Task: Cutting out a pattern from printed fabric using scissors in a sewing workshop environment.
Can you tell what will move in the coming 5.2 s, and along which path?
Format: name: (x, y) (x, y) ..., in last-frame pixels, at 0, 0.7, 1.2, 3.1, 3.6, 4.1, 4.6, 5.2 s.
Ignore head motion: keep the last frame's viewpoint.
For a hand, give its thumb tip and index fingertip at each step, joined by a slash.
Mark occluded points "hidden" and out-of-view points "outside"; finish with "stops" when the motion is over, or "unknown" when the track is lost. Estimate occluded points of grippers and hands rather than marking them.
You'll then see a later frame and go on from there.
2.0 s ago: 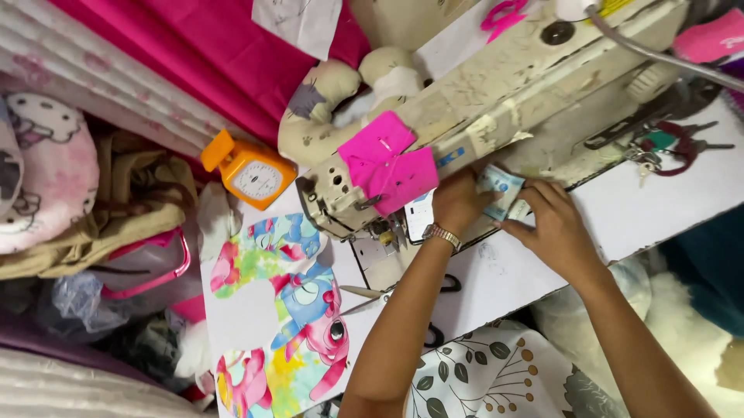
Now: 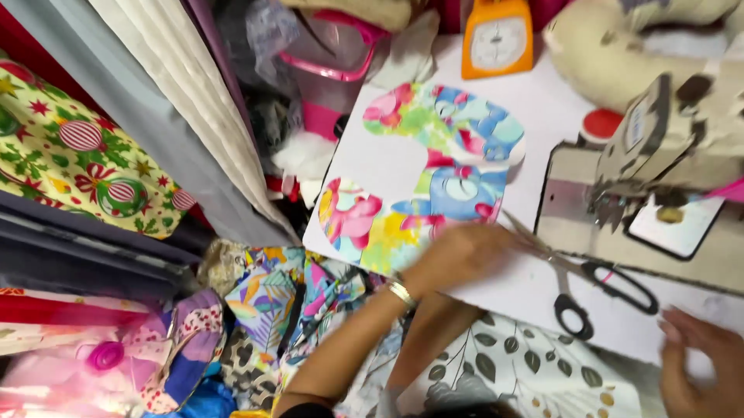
U-shaped cartoon print fabric piece: (456, 180) (469, 200) (464, 188) (475, 182) (448, 176) (426, 180) stops
black-handled scissors: (560, 264) (601, 303) (621, 336) (601, 380) (595, 360) (565, 339) (563, 329) (525, 321)
left hand: (509, 252)/(524, 249) (484, 161)/(489, 134) (496, 202)/(490, 161) (473, 143)/(464, 112) (496, 243)/(505, 199) (382, 160)/(373, 136) (493, 180)/(495, 143) (409, 152)/(407, 123)
right hand: (675, 326)/(673, 310) (609, 363)/(638, 319) (639, 405)/(651, 341) outside/(597, 391) (571, 408)/(574, 377) (549, 386)/(544, 359) (542, 385)/(541, 347) (518, 358)/(508, 340)

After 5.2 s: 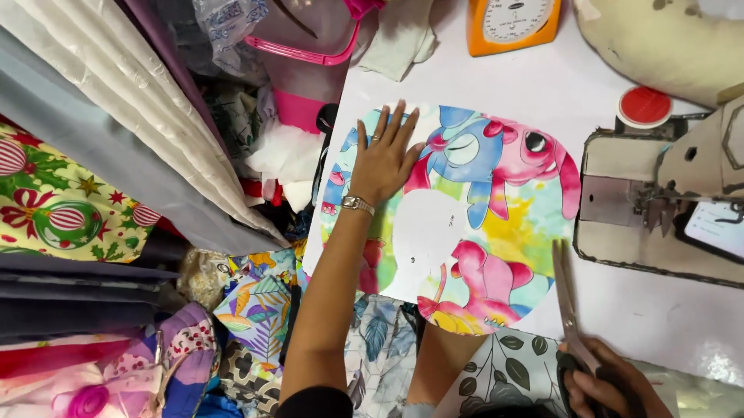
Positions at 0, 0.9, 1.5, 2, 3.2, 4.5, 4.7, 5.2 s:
U-shaped cartoon print fabric piece: (448, 178) (451, 185) (447, 189) (447, 189) (439, 202) (432, 207) (438, 207) (439, 208)
black-handled scissors: (570, 326) (610, 329) (647, 317) (557, 354) (504, 341) (496, 345) (494, 345) (487, 341)
left hand: (422, 146)/(416, 110) (416, 193)/(418, 156) (484, 183)/(469, 143) (419, 311)/(416, 280) (428, 328)/(423, 307) (412, 323)/(416, 306) (409, 324)/(408, 290) (396, 318)/(410, 290)
right hand: (573, 374)/(556, 351) (612, 379)/(589, 347) (642, 365)/(620, 334) (575, 406)/(554, 392) (515, 386)/(508, 375) (500, 388)/(495, 373) (500, 393)/(494, 377) (494, 386)/(486, 370)

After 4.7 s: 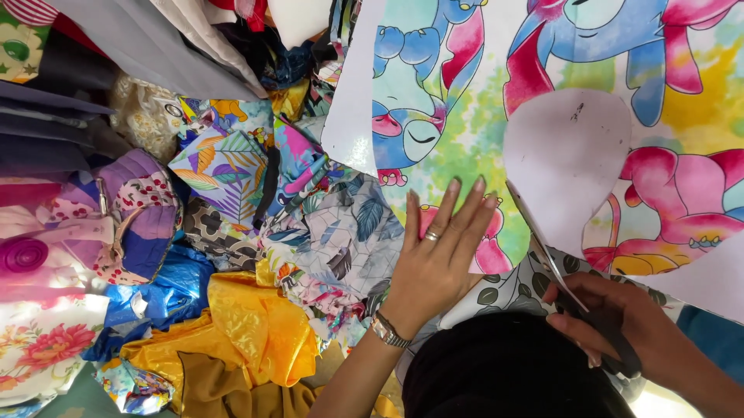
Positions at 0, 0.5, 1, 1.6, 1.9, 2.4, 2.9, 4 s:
U-shaped cartoon print fabric piece: (575, 75) (576, 77) (577, 79) (575, 79) (573, 82) (573, 92) (567, 97) (628, 107)
black-handled scissors: (556, 271) (549, 265) (549, 264) (544, 265) (540, 259) (543, 265) (538, 264) (560, 262)
left hand: (475, 242)/(493, 201) (456, 231)/(494, 202) (489, 255)/(492, 205) (490, 263)/(492, 207) (481, 259)/(497, 212) (454, 242)/(499, 222) (476, 254)/(502, 228) (471, 288)/(531, 253)
right hand: (554, 325)/(543, 303) (550, 318)/(535, 294) (547, 318)/(535, 295) (540, 317)/(529, 295) (539, 310)/(528, 282) (551, 325)/(529, 303) (534, 317)/(526, 304) (557, 330)/(553, 314)

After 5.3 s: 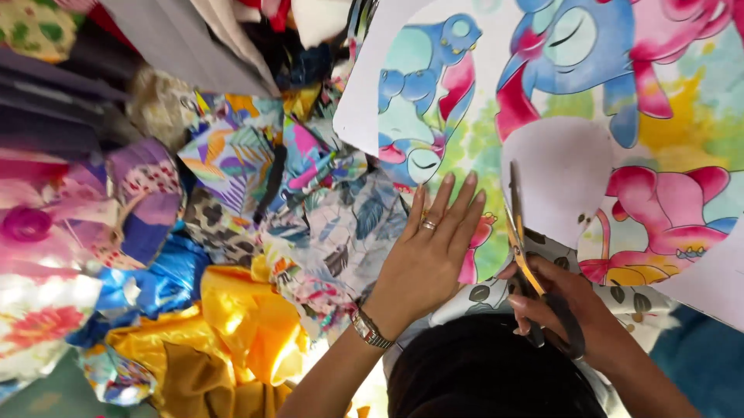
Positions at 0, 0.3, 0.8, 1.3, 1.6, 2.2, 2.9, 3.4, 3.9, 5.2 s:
U-shaped cartoon print fabric piece: (564, 104) (543, 112) (537, 113) (540, 111) (540, 112) (549, 108) (542, 108) stops
left hand: (456, 237)/(483, 196) (459, 239)/(476, 195) (454, 239)/(471, 195) (422, 222)/(386, 181) (450, 239)/(443, 239) (462, 246)/(437, 264) (462, 249)/(435, 258) (465, 247)/(429, 274) stops
right hand: (511, 295)/(501, 281) (505, 300)/(505, 284) (505, 300)/(508, 287) (513, 298)/(505, 287) (516, 303)/(502, 286) (521, 305)/(505, 273) (521, 309)/(517, 288) (519, 305)/(514, 279) (515, 306)/(508, 277) (508, 305)/(501, 272)

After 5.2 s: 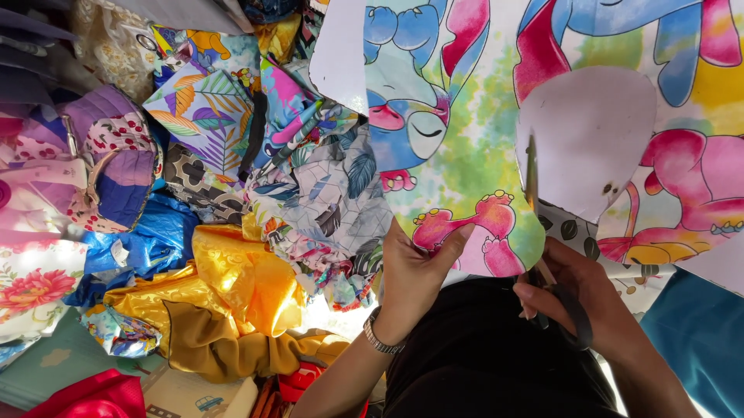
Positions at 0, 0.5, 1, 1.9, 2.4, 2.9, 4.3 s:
U-shaped cartoon print fabric piece: (595, 53) (600, 52) (606, 51) outside outside outside outside
black-handled scissors: (535, 226) (536, 237) (541, 274) outside hidden hidden hidden
left hand: (471, 227)/(429, 255) (472, 227)/(428, 261) (473, 230)/(454, 232) (563, 117)/outside (605, 317)/(620, 230) (523, 94)/(539, 19) (569, 202)/(571, 113)
right hand: (516, 286)/(508, 247) (514, 281)/(511, 249) (515, 279)/(508, 244) (712, 242)/(722, 216) unknown

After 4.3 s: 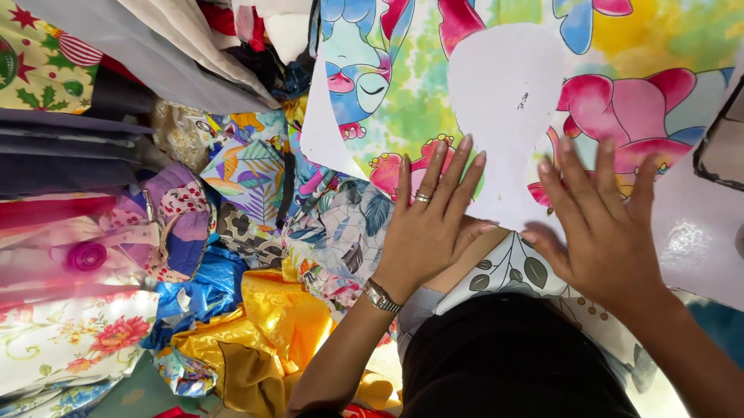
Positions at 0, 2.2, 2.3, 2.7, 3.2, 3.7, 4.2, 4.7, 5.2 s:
U-shaped cartoon print fabric piece: (511, 23) (525, 8) (522, 5) (520, 1) (521, 10) (549, 22) (624, 28) (611, 47) (585, 65)
left hand: (501, 226)/(484, 157) (387, 105)/(349, 73) (356, 68)/(295, 49) (342, 33)/(304, 17) (337, 17)/(312, 27) outside outside outside outside
right hand: (520, 230)/(542, 163) (673, 300)/(686, 302) (646, 256)/(652, 232) (430, 239)/(424, 200) (436, 202)/(435, 193) (524, 200)/(529, 199) (650, 169)/(645, 209) (649, 171)/(634, 188) (629, 195)/(617, 210)

